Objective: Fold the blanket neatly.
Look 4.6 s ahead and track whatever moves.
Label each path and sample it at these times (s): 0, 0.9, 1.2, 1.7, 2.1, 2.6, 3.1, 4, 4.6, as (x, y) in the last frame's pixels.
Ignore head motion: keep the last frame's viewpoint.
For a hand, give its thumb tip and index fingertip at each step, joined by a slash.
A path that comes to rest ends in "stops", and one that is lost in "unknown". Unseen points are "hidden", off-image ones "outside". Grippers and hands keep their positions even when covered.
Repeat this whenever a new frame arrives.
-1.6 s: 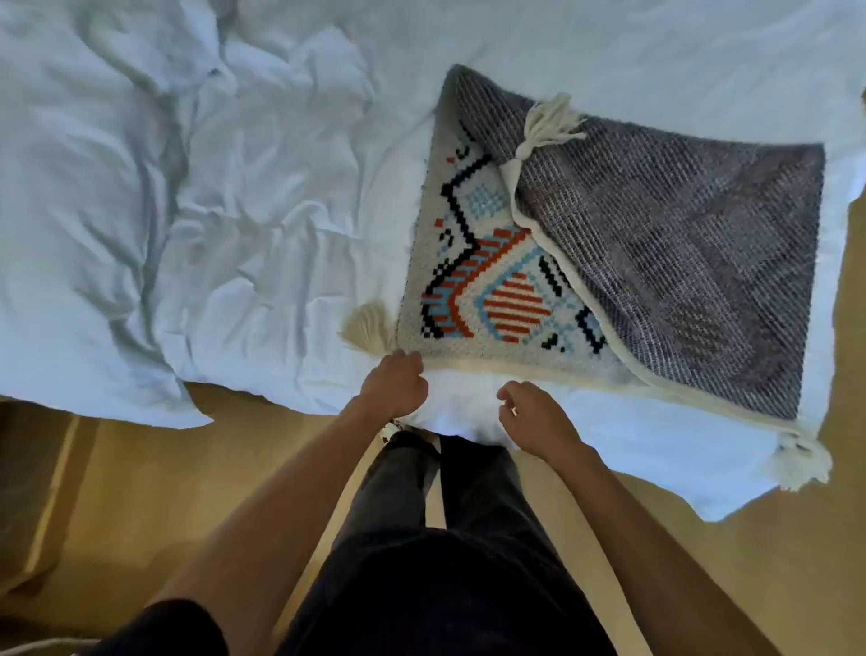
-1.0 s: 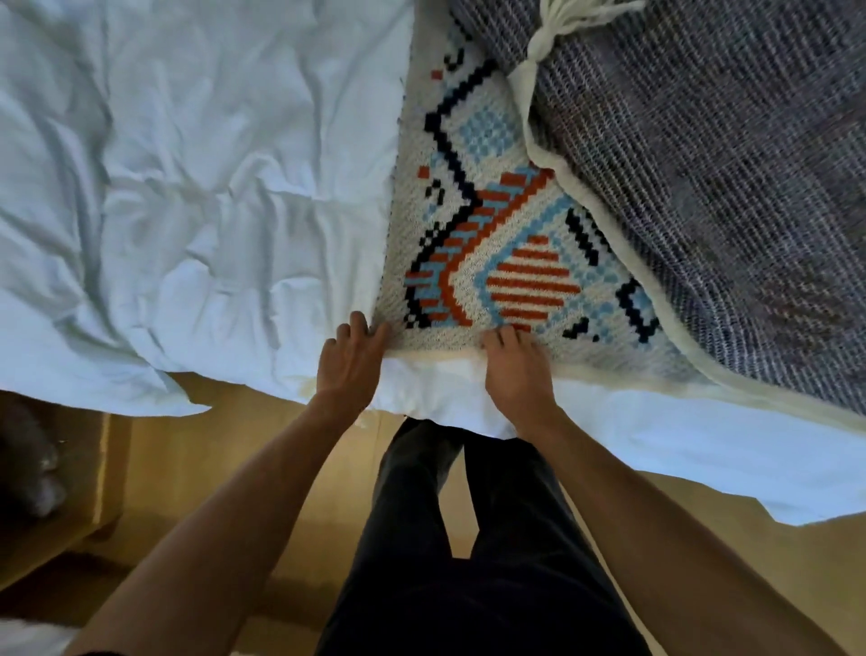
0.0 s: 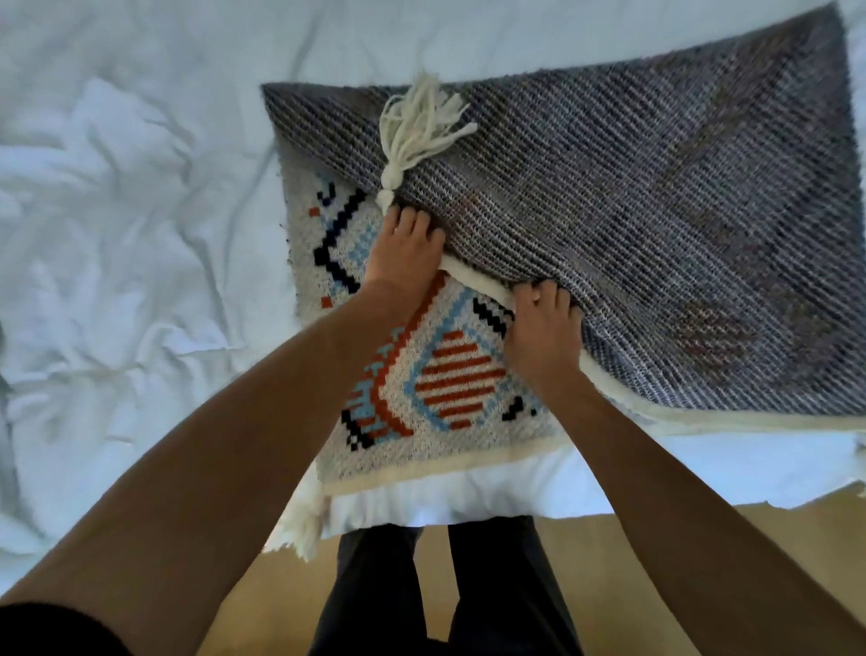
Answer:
patterned woven blanket with tassels: (575, 250) (575, 246) (557, 252) (549, 272) (560, 274) (571, 270) (578, 264) (602, 269) (624, 272)
left hand: (423, 262)/(433, 227) (349, 455)/(342, 428) (331, 468)/(334, 421) (307, 488)/(317, 459) (335, 484)/(352, 450) (381, 493)/(389, 460) (588, 434)/(603, 406) (711, 433)/(736, 407) (771, 388)/(758, 373)
right hand: (515, 327)/(525, 292) (506, 448)/(497, 429) (498, 433)/(487, 420) (499, 468)/(494, 464) (506, 482)/(492, 460) (552, 474)/(531, 438) (742, 428)/(727, 413) (861, 441)/(854, 427) (850, 400)/(863, 392)

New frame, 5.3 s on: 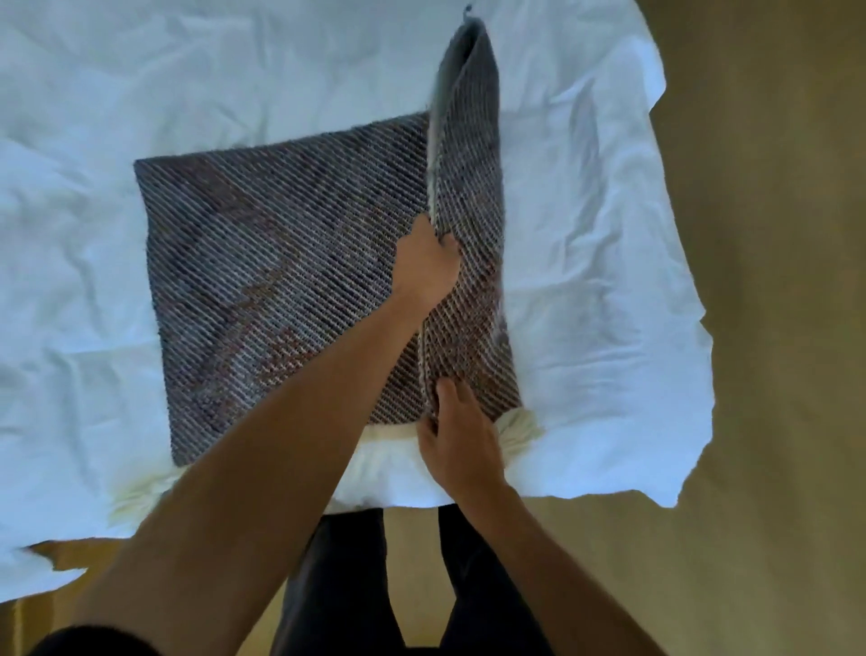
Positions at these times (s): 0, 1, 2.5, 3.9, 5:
patterned woven blanket with tassels: (345, 277) (231, 298) (239, 286) (227, 282) (248, 277)
left hand: (445, 232)/(436, 234) (170, 307)/(165, 315) (173, 450)/(182, 445) (163, 253)/(141, 241) (157, 211)/(160, 228)
right hand: (427, 408)/(433, 395) (163, 451)/(177, 438) (160, 378)/(150, 367) (211, 214)/(195, 197) (273, 195)/(297, 164)

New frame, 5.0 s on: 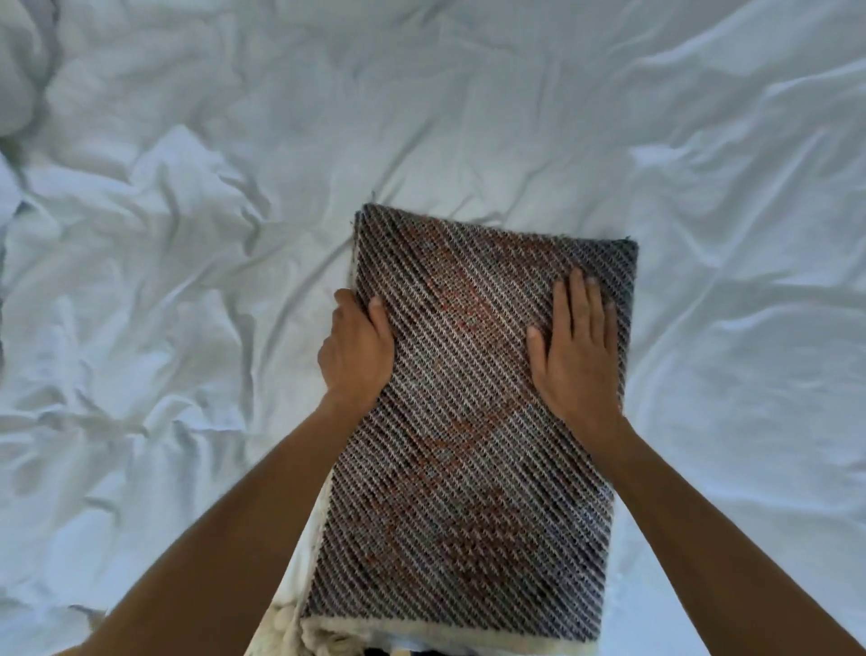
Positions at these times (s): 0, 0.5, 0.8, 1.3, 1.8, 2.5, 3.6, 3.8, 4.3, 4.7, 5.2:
patterned woven blanket with tassels: (474, 419) (478, 422) (479, 423) (478, 425) (477, 457) (471, 570) (457, 549) (459, 534) (462, 529) (462, 542) (460, 538)
left hand: (371, 294)/(354, 303) (488, 332)/(476, 277) (392, 285)/(368, 241) (427, 271)/(441, 211) (412, 296)/(419, 263) (357, 613)/(392, 562) (447, 502)/(425, 445) (449, 490)/(428, 436) (397, 493)/(369, 442) (445, 565)/(436, 508) (382, 560)/(352, 509)
right hand: (532, 323)/(563, 285) (496, 317)/(521, 271) (559, 304)/(591, 267) (562, 292)/(556, 233) (583, 319)/(603, 287) (588, 633)/(581, 576) (464, 502)/(493, 451) (461, 485)/(489, 434) (523, 500)/(550, 457) (453, 554)/(475, 501) (527, 552)/(556, 509)

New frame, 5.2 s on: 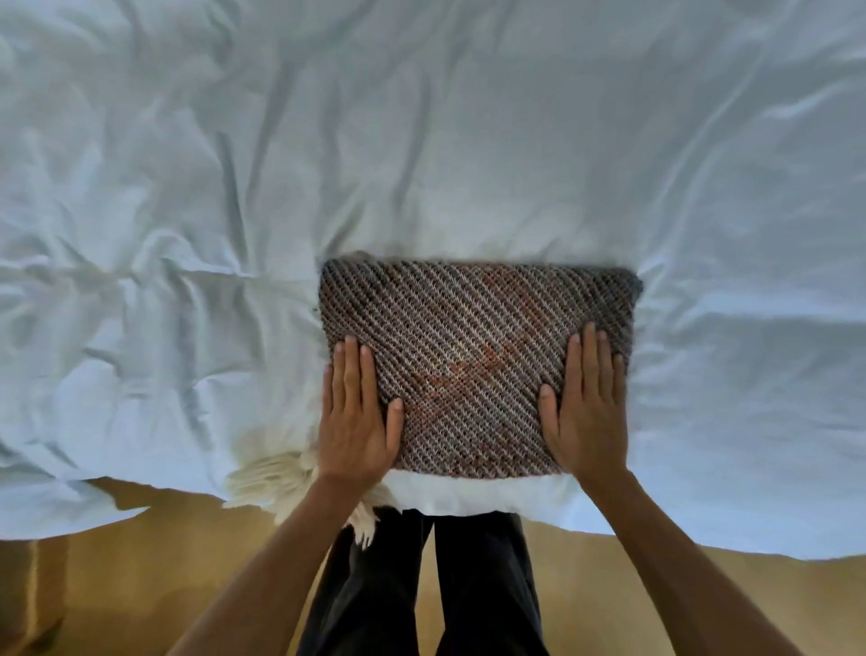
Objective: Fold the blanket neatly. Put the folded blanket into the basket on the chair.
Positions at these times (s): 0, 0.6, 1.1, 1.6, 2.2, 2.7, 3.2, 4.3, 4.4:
patterned woven blanket with tassels: (476, 369) (478, 370) (476, 378) (491, 440) outside outside outside outside outside
left hand: (395, 394)/(361, 349) (376, 355)/(327, 344) (378, 370)/(367, 353) (330, 380)/(336, 338) outside/(453, 538) outside outside outside outside
right hand: (549, 378)/(579, 337) (580, 373)/(619, 350) (575, 385)/(599, 366) (669, 493)/(705, 454) outside outside outside outside outside

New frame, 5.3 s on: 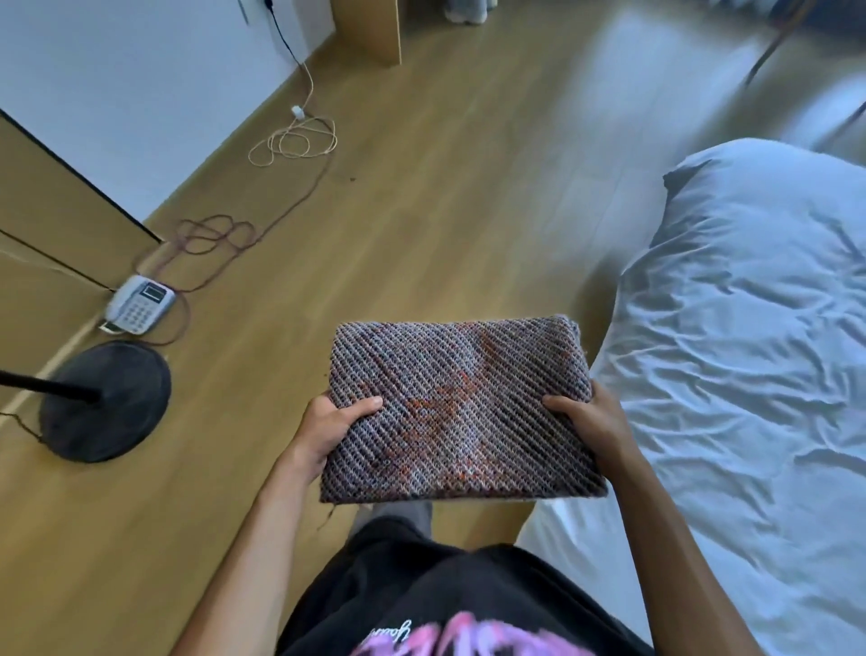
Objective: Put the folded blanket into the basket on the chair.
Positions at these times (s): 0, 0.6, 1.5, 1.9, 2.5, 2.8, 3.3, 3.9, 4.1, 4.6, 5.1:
patterned woven blanket with tassels: (461, 410) (521, 209) (642, 21) outside outside outside outside outside outside outside outside
left hand: (382, 403)/(377, 395) (462, 188)/(457, 185) (600, 3)/(589, 11) outside outside outside outside outside outside outside outside
right hand: (542, 398)/(559, 383) (590, 230)/(606, 227) (691, 46)/(704, 53) outside outside outside outside outside outside outside outside

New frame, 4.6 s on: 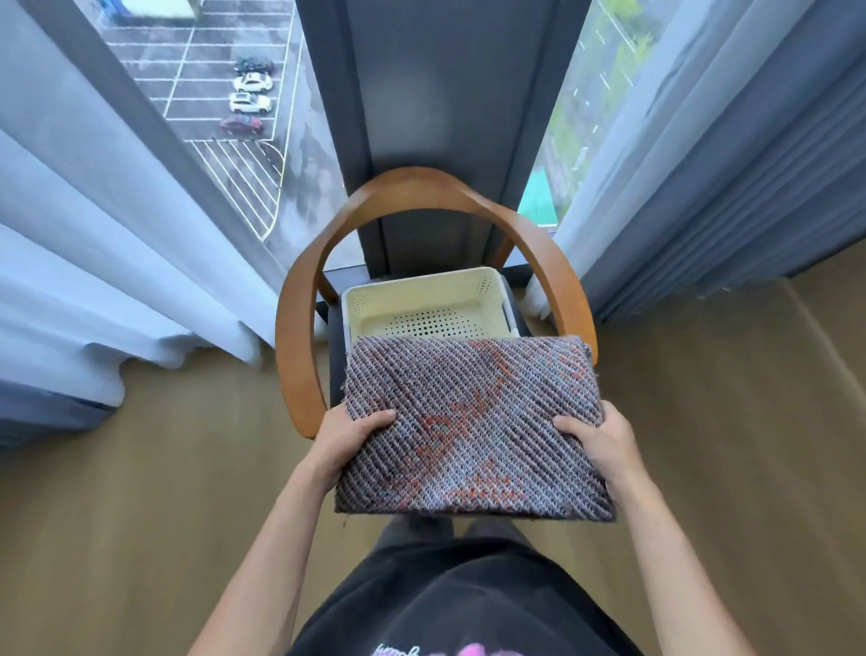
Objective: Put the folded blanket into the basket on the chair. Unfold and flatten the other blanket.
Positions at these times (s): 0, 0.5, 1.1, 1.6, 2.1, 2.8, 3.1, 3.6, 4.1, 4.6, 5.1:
patterned woven blanket with tassels: (472, 426) (474, 328) (477, 254) (454, 309) (432, 331) (433, 350) (430, 345) (427, 343) stops
left hand: (396, 413)/(382, 400) (411, 321)/(396, 319) (415, 256)/(404, 250) (400, 314)/(391, 316) (381, 341)/(358, 327) (403, 358)/(387, 334) (399, 347)/(383, 329) (411, 344)/(396, 322) (386, 355)/(386, 365) (398, 408)/(407, 411) (444, 546)/(453, 539)
right hand: (554, 421)/(571, 406) (538, 311)/(549, 300) (531, 238)/(544, 230) (501, 296)/(512, 286) (479, 326)/(488, 314) (455, 345)/(463, 324) (454, 337)/(463, 317) (443, 336)/(451, 314) (462, 338)/(466, 349) (473, 344)/(478, 353) (449, 417)/(449, 422)

